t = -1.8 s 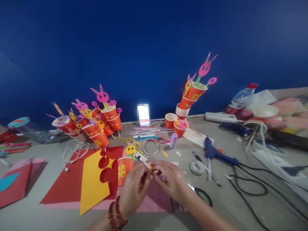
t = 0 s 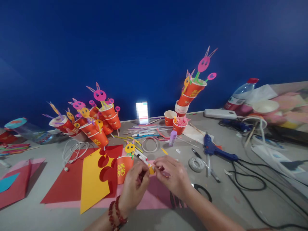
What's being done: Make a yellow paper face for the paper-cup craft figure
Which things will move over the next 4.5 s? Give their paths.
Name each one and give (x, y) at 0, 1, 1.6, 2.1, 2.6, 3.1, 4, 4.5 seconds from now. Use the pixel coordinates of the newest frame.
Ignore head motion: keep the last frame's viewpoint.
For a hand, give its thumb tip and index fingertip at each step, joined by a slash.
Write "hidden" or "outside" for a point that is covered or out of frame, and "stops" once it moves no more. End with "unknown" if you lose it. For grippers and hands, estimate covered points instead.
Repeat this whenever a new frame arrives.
red paper cup figure with yellow rabbit face: (125, 169) (125, 169) (125, 169) (125, 169) (125, 169) (125, 169) (139, 165) (147, 171)
small round yellow paper cutout: (151, 171) (151, 170) (153, 180) (152, 172) (153, 175) (154, 166) (162, 166) (168, 156)
left hand: (149, 170)/(148, 177) (149, 167)/(146, 171) (153, 178)/(149, 179) (151, 169)/(148, 174) (152, 175)/(151, 179) (119, 161)/(113, 154) (146, 172)/(130, 151) (150, 176)/(140, 153)
right hand: (158, 166)/(156, 170) (153, 167)/(159, 170) (152, 174)/(156, 175) (152, 167)/(157, 169) (152, 173)/(158, 173) (156, 160)/(159, 165) (166, 164)/(168, 166) (173, 153)/(174, 156)

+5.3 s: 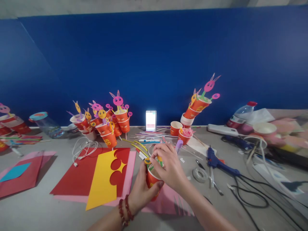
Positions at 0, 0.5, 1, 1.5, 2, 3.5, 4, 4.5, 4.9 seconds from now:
red paper cup figure with yellow rabbit face: (154, 180) (154, 181) (154, 187) (151, 180) (152, 173) (154, 173) stops
small round yellow paper cutout: (147, 161) (148, 161) (147, 162) (141, 158) (140, 158) (140, 160) (141, 159) (140, 161) (141, 161)
left hand: (161, 180)/(153, 163) (160, 180)/(152, 158) (145, 169)/(146, 163) (140, 166)/(143, 161) (138, 165)/(141, 160) (143, 160)/(141, 164) (144, 160)/(142, 161) stops
right hand: (153, 157)/(153, 160) (154, 156)/(153, 160) (154, 157)/(153, 161) (169, 158)/(170, 143) (147, 182)/(146, 167) (151, 183)/(153, 164) (152, 181)/(154, 163) (151, 183)/(153, 164) (151, 183)/(153, 163)

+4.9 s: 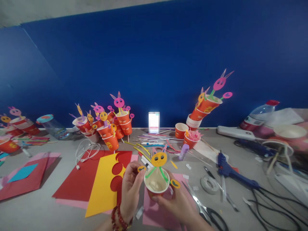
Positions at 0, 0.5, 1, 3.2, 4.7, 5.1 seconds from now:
red paper cup figure with yellow rabbit face: (157, 182) (157, 186) (156, 185) (160, 185) (164, 175) (172, 166)
small round yellow paper cutout: (141, 169) (140, 173) (140, 172) (147, 194) (155, 163) (166, 149)
left hand: (142, 169)/(141, 169) (141, 173)/(141, 174) (141, 172)/(141, 172) (146, 194)/(149, 190) (131, 161)/(132, 160) (90, 154)/(89, 151)
right hand: (153, 194)/(155, 170) (154, 198)/(155, 171) (153, 198)/(155, 172) (160, 195)/(159, 170) (162, 186)/(162, 166) (167, 175)/(169, 162)

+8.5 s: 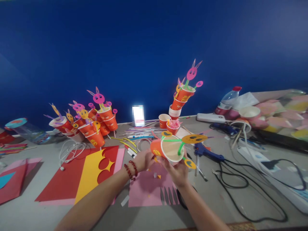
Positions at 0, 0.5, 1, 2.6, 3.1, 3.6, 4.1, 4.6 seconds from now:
small round yellow paper cutout: (167, 133) (165, 134) (165, 134) (159, 133) stops
bunch of small yellow and pink paper scraps: (155, 167) (154, 167) (152, 167) hidden (149, 168) (152, 174) (156, 173) (156, 171)

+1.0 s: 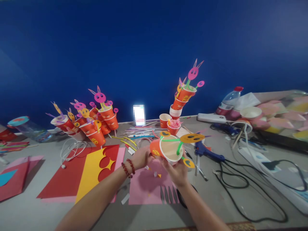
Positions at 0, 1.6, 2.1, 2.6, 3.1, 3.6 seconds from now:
small round yellow paper cutout: (165, 133) (160, 133) stops
bunch of small yellow and pink paper scraps: (152, 166) hidden (149, 167) (152, 173) (156, 172) (156, 170)

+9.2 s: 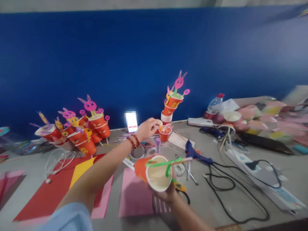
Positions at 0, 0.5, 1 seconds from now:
left hand: (157, 127)/(160, 128) (138, 191)/(143, 189) (136, 201)/(142, 202)

